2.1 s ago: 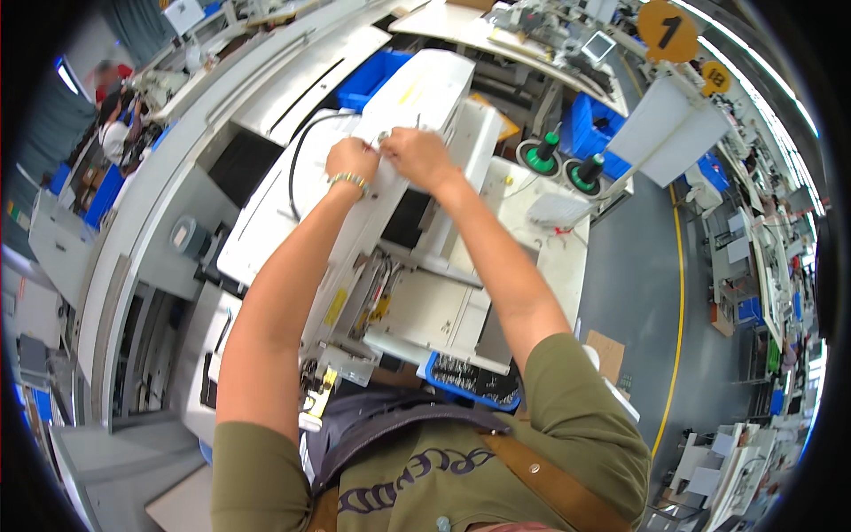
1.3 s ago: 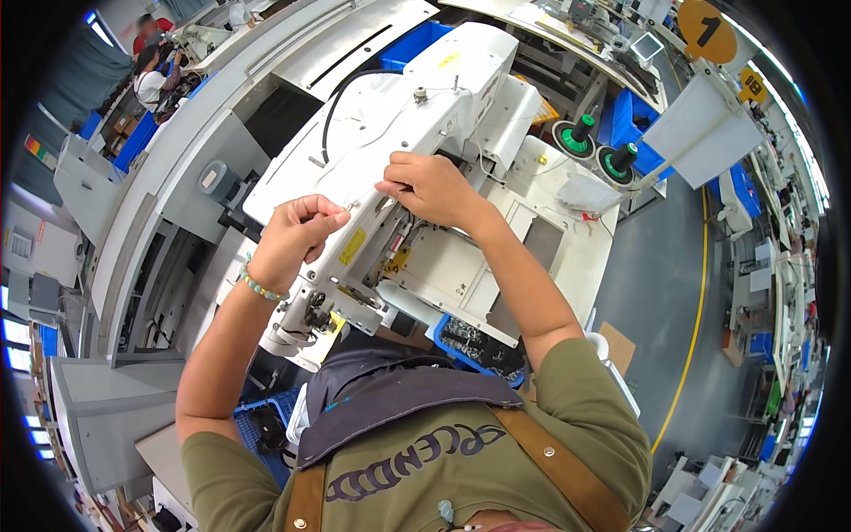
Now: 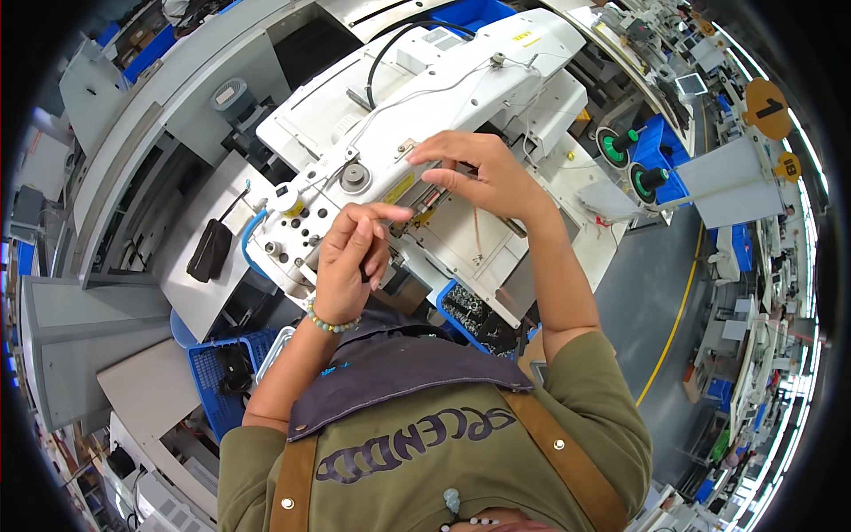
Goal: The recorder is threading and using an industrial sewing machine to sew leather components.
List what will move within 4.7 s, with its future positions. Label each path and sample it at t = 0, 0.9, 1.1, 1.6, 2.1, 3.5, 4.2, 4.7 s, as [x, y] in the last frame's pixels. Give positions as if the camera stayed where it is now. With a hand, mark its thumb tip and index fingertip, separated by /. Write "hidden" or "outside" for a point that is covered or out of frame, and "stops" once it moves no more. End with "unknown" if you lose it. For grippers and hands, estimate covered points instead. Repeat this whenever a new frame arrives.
white sewing thread: [411, 188] [334, 209] [346, 188] [360, 241] [368, 223] [367, 228] [369, 222] [359, 224]
left hand: [367, 218]/[376, 234] [303, 301]/[311, 312] [346, 306]/[352, 318] [384, 287]/[393, 298] [381, 283]/[389, 294] [375, 275]/[388, 287] [379, 273]/[388, 284] [362, 281]/[367, 295]
right hand: [428, 180]/[420, 164] [359, 152]/[365, 148] [379, 161]/[385, 156] [344, 189]/[351, 187] [378, 167]/[387, 164] [374, 173]/[374, 175] [355, 163]/[359, 160] [354, 152]/[363, 148]

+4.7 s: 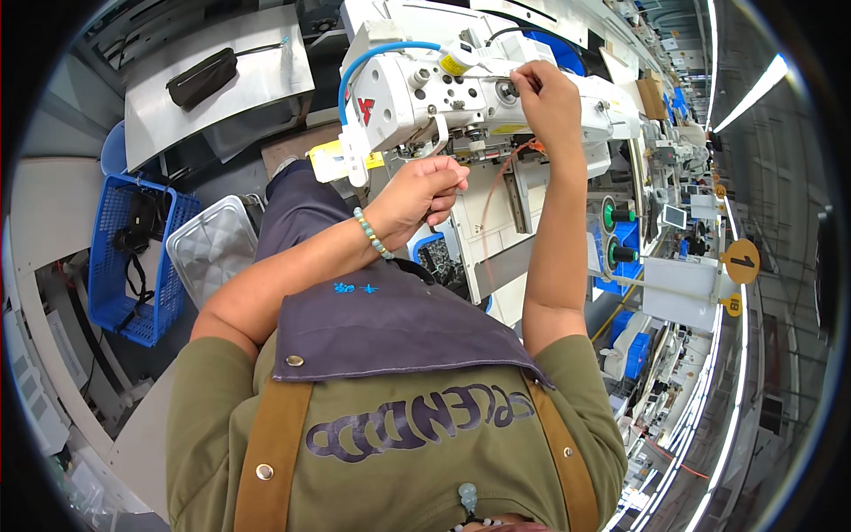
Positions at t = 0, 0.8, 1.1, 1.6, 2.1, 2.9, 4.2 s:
white sewing thread: [489, 128] [479, 132] [485, 122] [475, 133] [457, 148] [436, 171] [430, 172]
left hand: [466, 172]/[459, 188] [450, 178]/[449, 196] [443, 179]/[442, 195] [434, 178]/[429, 196] [390, 237]/[380, 251] [347, 265]/[338, 269] [324, 274]/[318, 281]
right hand: [519, 79]/[523, 82] [510, 90]/[510, 90] [534, 94]/[536, 93] [520, 105]/[522, 107] [525, 88]/[524, 92] [526, 114]/[519, 94] [522, 89]/[504, 88]

